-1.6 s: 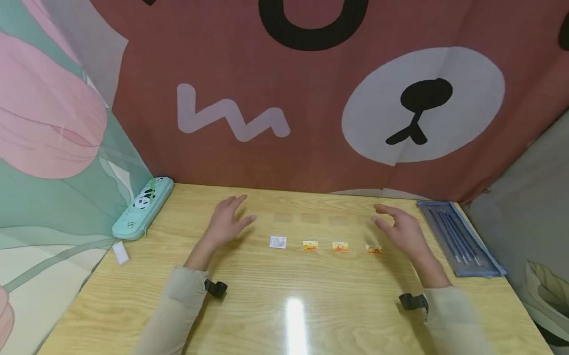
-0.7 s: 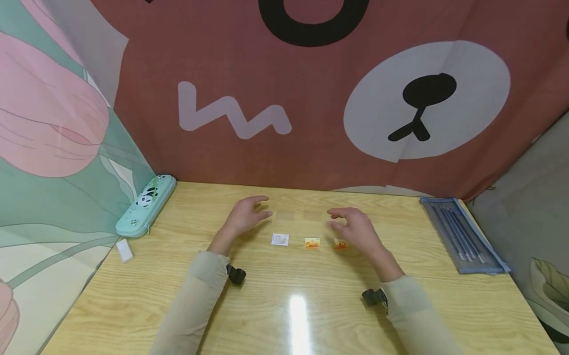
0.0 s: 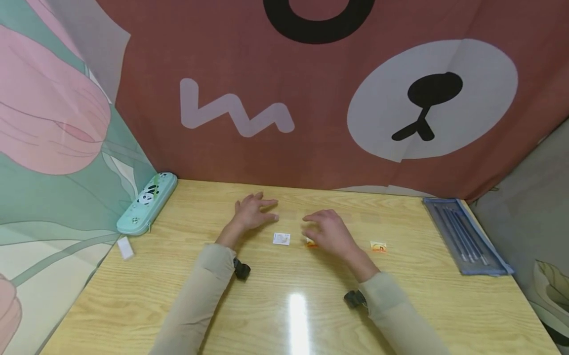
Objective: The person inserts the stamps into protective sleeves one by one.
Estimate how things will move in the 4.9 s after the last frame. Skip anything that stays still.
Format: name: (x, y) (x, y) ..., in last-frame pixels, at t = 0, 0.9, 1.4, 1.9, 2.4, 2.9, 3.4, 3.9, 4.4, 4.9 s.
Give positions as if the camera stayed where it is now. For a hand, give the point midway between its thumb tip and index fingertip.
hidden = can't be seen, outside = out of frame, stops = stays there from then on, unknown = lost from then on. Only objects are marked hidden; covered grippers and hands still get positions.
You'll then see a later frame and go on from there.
white postage stamp: (282, 239) (282, 239) (282, 239) (289, 230) (297, 219) (305, 210) (309, 199) (317, 202) (319, 201) (321, 207)
clear plastic stamp sleeve: (286, 215) (286, 215) (286, 214) (283, 209) (275, 202) (276, 201) (286, 202) (279, 201) (270, 205) (273, 207)
right hand: (305, 227) (289, 239) (289, 240) (293, 235) (300, 227) (303, 216) (305, 203) (316, 206) (319, 205) (325, 207)

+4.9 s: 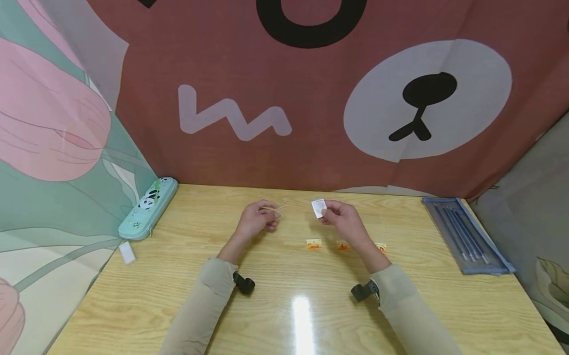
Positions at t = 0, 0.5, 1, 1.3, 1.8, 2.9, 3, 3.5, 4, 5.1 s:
white postage stamp: (319, 208) (326, 211) (330, 211) (331, 211) (340, 209) (334, 204) (332, 204) (333, 203) (333, 202) (329, 204)
clear plastic stamp sleeve: (271, 209) (277, 210) (280, 204) (279, 202) (281, 202) (309, 203) (312, 200) (310, 205) stops
left hand: (281, 214) (281, 208) (279, 203) (278, 201) (281, 202) (313, 202) stops
right hand: (323, 208) (330, 211) (334, 212) (335, 211) (346, 206) (339, 200) (337, 199) (337, 201) (338, 201) (333, 204)

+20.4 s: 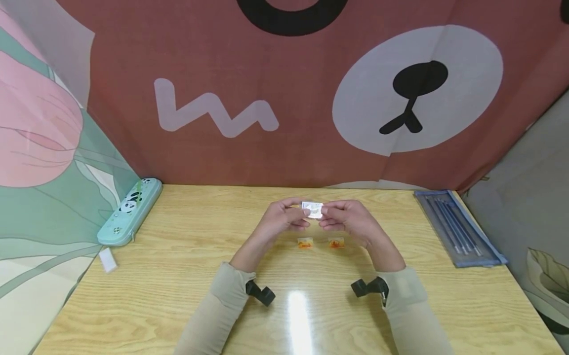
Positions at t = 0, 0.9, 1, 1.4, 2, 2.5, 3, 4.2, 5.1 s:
white postage stamp: (312, 210) (310, 207) (310, 208) (304, 211) (303, 209) (282, 200) (276, 208) (265, 213) (266, 218)
clear plastic stamp sleeve: (310, 210) (309, 207) (308, 208) (302, 211) (301, 210) (282, 202) (275, 209) (265, 214) (266, 219)
left hand: (313, 208) (311, 210) (309, 210) (302, 205) (299, 207) (280, 200) (273, 206) (265, 208) (273, 199)

